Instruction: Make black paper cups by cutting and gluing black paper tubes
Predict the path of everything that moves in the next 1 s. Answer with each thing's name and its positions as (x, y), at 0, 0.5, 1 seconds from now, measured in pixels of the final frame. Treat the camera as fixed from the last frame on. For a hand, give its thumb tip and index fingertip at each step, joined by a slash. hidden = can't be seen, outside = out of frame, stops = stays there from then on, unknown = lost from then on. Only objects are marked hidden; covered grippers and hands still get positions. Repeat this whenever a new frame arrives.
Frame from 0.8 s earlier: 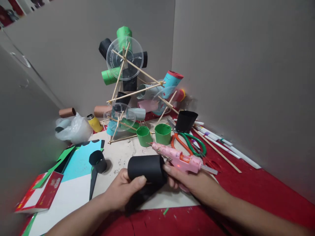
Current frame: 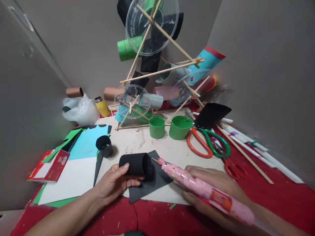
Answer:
black paper tube: (135, 165) (132, 163) (125, 184)
pink hot glue gun: (204, 190) (200, 199) (203, 210)
left hand: (131, 164)/(138, 167) (132, 169)/(137, 171) (110, 168)/(113, 171)
right hand: (182, 190)/(178, 193) (177, 189)/(189, 197) (186, 200)/(198, 209)

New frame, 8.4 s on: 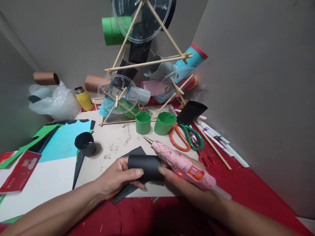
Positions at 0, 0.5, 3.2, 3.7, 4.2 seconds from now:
black paper tube: (145, 168) (129, 157) (130, 159) stops
pink hot glue gun: (182, 165) (186, 168) hidden (183, 179) (183, 178)
left hand: (146, 173)/(151, 168) (127, 154)/(132, 154) stops
right hand: (160, 165)/(156, 163) (165, 170)/(163, 168) unknown

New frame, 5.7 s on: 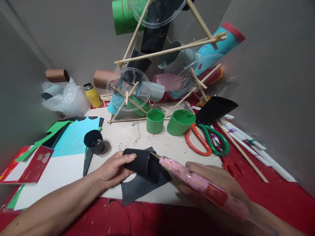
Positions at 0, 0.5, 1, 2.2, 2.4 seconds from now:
pink hot glue gun: (202, 186) (201, 183) (200, 180) stops
left hand: (137, 157)/(143, 156) (135, 155)/(142, 154) (134, 154)/(141, 153) (132, 152)/(138, 149) (132, 152)/(139, 149)

